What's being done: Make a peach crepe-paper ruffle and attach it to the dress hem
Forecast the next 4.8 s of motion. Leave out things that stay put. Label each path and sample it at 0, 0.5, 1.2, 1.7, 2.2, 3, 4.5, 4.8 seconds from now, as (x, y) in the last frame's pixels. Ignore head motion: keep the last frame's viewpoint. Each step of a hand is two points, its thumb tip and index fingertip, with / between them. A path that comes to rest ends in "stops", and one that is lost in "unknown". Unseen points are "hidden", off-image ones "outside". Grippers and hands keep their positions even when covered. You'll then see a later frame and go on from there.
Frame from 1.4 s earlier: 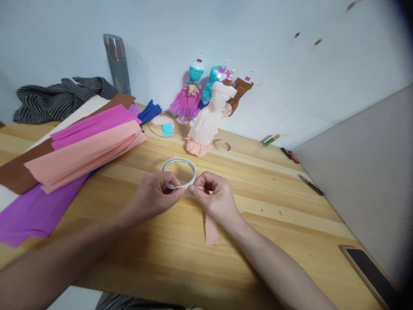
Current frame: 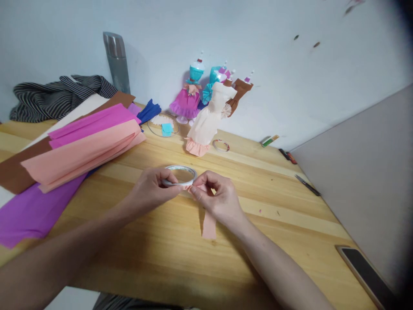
white double-sided tape roll: (179, 176) (179, 175) (182, 165) (185, 165) (189, 170) (184, 179) (178, 179) (179, 178)
peach crepe-paper strip: (208, 214) (208, 213) (211, 199) (211, 197) (216, 210) (212, 226) (198, 193) (198, 192)
left hand: (183, 186)/(175, 192) (184, 190)/(174, 197) (189, 185)/(183, 187) (188, 180)/(181, 194) (173, 167)/(173, 159) (183, 192)/(181, 198) (180, 188)/(173, 199) (180, 189)/(176, 199)
right hand: (192, 188)/(196, 191) (191, 187)/(198, 186) (195, 176)/(197, 182) (194, 175)/(198, 181) (194, 180)/(198, 184) (187, 190)/(184, 181) (187, 191)/(189, 197) (186, 193)/(189, 198)

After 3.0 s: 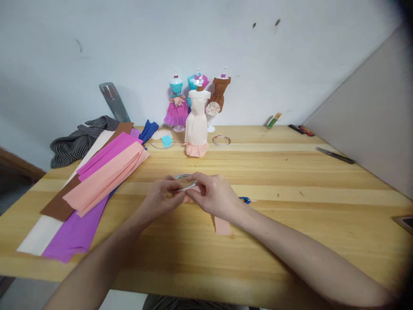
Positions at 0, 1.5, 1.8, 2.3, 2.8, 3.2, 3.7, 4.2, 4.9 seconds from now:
peach crepe-paper strip: (219, 219) (198, 190) (197, 190) (210, 216) (209, 213) (195, 194) (200, 193) (199, 196) (195, 201)
left hand: (186, 193)/(186, 199) (182, 190)/(177, 201) (182, 191)/(180, 201) (181, 191)/(181, 200) (184, 192)/(182, 202) (182, 190)/(180, 199) (183, 191)/(182, 200) (185, 194)/(182, 203) (187, 196)/(189, 203)
right hand: (189, 191)/(186, 183) (187, 191)/(191, 196) (186, 193)/(191, 198) (187, 189)/(200, 195) (184, 190)/(198, 195) (188, 188)/(195, 191) (187, 193)/(191, 195) (185, 194)/(201, 191) (194, 193)/(194, 191)

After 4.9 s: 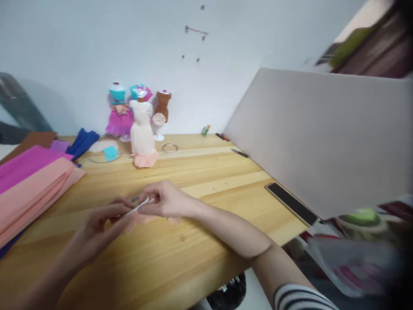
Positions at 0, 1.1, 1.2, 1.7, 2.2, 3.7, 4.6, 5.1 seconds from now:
white double-sided tape roll: (137, 205) (131, 199) (131, 199) (125, 199) (125, 198) (128, 198) (126, 190) (127, 191)
peach crepe-paper strip: (142, 219) (141, 218) (141, 218) (141, 211) (140, 211) (141, 212) (135, 202) (134, 203)
left hand: (133, 216)/(137, 223) (132, 213)/(128, 228) (133, 212)/(133, 225) (131, 210)/(132, 222) (131, 209)/(131, 222) (133, 212)/(136, 220) (135, 207)/(137, 211) (139, 212)/(135, 218)
right hand: (141, 210)/(141, 208) (146, 208)/(138, 192) (146, 207)/(139, 191) (140, 207)/(149, 208) (140, 209)/(148, 214) (138, 210)/(149, 211) (134, 198)/(143, 199) (136, 198)/(144, 199)

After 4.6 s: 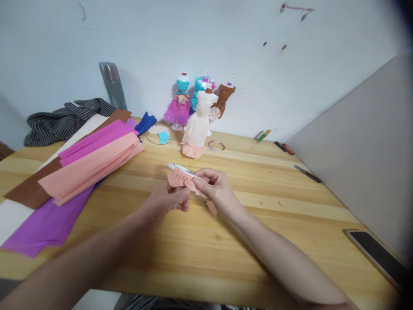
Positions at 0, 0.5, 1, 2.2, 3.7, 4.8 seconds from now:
white double-sided tape roll: (182, 170) (183, 170) (184, 174) (178, 177) (180, 180) (184, 180)
peach crepe-paper strip: (188, 183) (187, 184) (185, 188) (187, 189) (189, 194) (188, 193)
left hand: (190, 188)/(187, 192) (191, 193)/(185, 196) (171, 175)/(173, 169) (181, 186)/(177, 201) (184, 192)/(188, 200) (183, 191)/(187, 198)
right hand: (190, 179)/(193, 183) (191, 180)/(195, 183) (190, 184)/(192, 188) (191, 184)/(197, 186) (189, 188)/(198, 192) (193, 187)/(200, 191)

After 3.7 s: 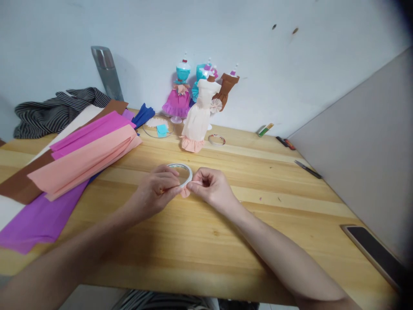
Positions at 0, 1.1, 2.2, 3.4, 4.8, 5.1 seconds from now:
white double-sided tape roll: (178, 176) (181, 175) (184, 164) (182, 179) (176, 178) (177, 178)
peach crepe-paper strip: (187, 190) (186, 190) (184, 175) (184, 196) stops
left hand: (182, 188)/(186, 197) (181, 187)/(185, 194) (187, 183)/(186, 182) (179, 190)/(177, 206) (181, 188)/(179, 202) (180, 188)/(179, 202)
right hand: (187, 184)/(197, 188) (192, 183)/(199, 187) (191, 173)/(194, 178) (186, 189)/(183, 182) (187, 191)/(191, 193) (186, 191)/(189, 197)

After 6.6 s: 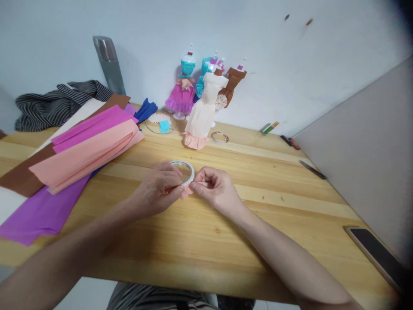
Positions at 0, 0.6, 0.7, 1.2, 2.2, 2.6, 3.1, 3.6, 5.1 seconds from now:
white double-sided tape roll: (180, 173) (184, 180) (185, 182) (190, 162) (184, 168) (187, 178) (185, 176) (178, 168) (179, 169)
peach crepe-paper strip: (187, 190) (190, 197) (190, 198) (189, 169) (187, 184) (190, 196) (191, 197) (190, 187) (188, 189)
left hand: (184, 187)/(183, 198) (184, 193)/(177, 206) (185, 194)/(176, 208) (148, 143)/(160, 167) (167, 168)/(174, 165) (181, 185)/(168, 199) (182, 189)/(175, 200) (179, 183)/(173, 196) (181, 181)/(175, 196)
right hand: (188, 186)/(197, 188) (191, 187)/(194, 179) (191, 188)/(190, 184) (202, 165)/(204, 171) (194, 176)/(197, 178) (191, 186)/(189, 180) (191, 186)/(189, 174) (195, 176)/(193, 169) (190, 186)/(195, 189)

